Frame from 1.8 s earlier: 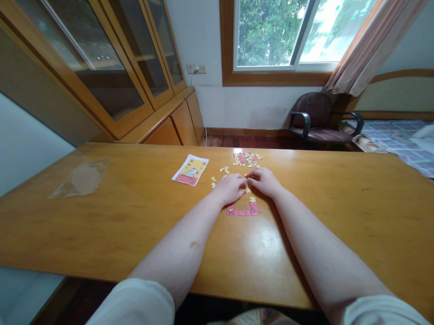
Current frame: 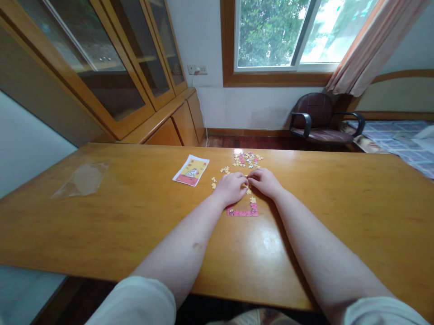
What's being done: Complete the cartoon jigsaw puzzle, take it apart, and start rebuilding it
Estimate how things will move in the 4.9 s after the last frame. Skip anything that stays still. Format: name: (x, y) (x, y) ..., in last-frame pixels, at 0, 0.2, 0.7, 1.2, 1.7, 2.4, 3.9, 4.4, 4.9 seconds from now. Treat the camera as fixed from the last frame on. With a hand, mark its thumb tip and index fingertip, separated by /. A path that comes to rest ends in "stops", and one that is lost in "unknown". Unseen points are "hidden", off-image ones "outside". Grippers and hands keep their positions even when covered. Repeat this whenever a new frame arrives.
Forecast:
left hand: (247, 188)/(247, 187) (247, 192)/(249, 190) (247, 192)/(247, 192) (248, 189)/(248, 190) (248, 191)/(249, 191) (249, 192)/(250, 192) (214, 166)/(215, 168) stops

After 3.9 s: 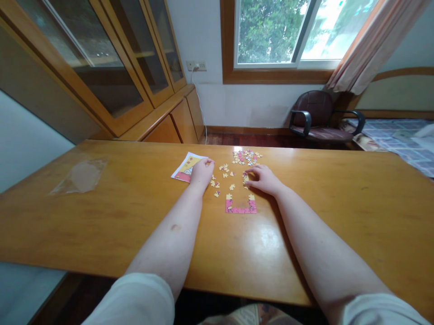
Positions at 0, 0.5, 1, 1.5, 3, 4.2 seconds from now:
left hand: (212, 164)/(213, 165) (213, 164)/(214, 165) (214, 164)/(214, 166) (215, 164)/(216, 165) (219, 196)/(214, 190) (221, 193)/(222, 193)

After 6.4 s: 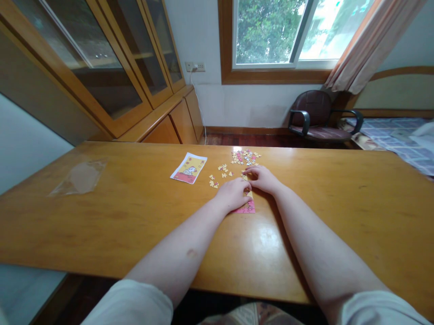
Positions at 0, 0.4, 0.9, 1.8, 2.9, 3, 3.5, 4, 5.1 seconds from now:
left hand: (250, 199)/(249, 192) (250, 198)/(248, 192) (244, 187)/(247, 184) (246, 186)/(247, 187) (246, 188)/(247, 187) (247, 188)/(247, 188) (249, 195)/(247, 188) (249, 192)/(247, 190) (246, 190)/(248, 191)

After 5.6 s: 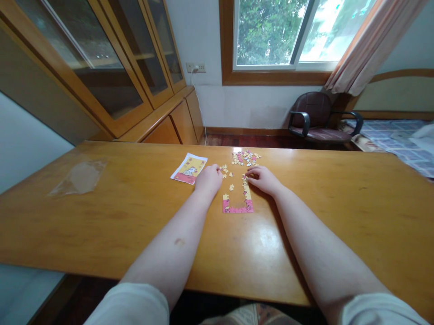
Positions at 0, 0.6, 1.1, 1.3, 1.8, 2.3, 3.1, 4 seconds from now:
left hand: (218, 171)/(220, 172) (217, 173)/(218, 175) (216, 173)/(216, 174) (215, 172)/(215, 170) (209, 163)/(213, 164) (206, 174)/(210, 173) (220, 173)/(224, 170) (224, 177)/(224, 175)
right hand: (248, 178)/(245, 177) (246, 180)/(245, 176) (246, 179)/(245, 177) (246, 179)/(245, 177) (245, 179)/(245, 178) (245, 179)/(245, 177) (241, 180)/(236, 182) (232, 193)/(232, 189)

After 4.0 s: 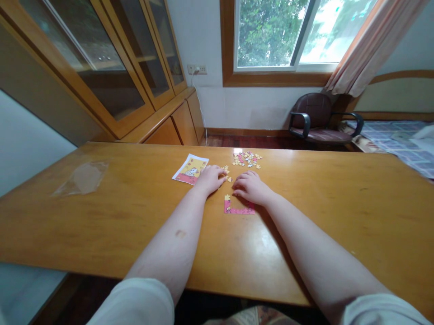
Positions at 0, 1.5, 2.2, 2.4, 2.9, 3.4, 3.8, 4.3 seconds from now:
yellow puzzle piece: (234, 190) (233, 186) (233, 185) (232, 184) (232, 181) stops
left hand: (225, 178)/(225, 175) (232, 186)/(229, 184) (232, 187)/(230, 186) (231, 186)/(229, 184) (218, 171)/(219, 170) (224, 174)/(228, 173) (214, 171)/(222, 167) (203, 169)/(209, 163)
right hand: (233, 194)/(233, 190) (235, 187)/(238, 186) (236, 187)/(236, 187) (235, 187)/(235, 187) (235, 184)/(236, 178) (237, 182)/(238, 178) (237, 182)/(238, 179) (236, 185)/(236, 182)

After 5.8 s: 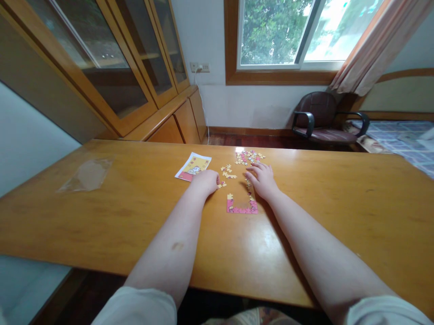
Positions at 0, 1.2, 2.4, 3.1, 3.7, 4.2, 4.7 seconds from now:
yellow puzzle piece: (219, 185) (243, 177) stops
left hand: (216, 188)/(218, 187) (241, 179)/(241, 178) (241, 175)/(241, 175) (242, 180)/(245, 178) (242, 180)/(245, 178) (234, 173)/(239, 170) (231, 175)/(232, 175)

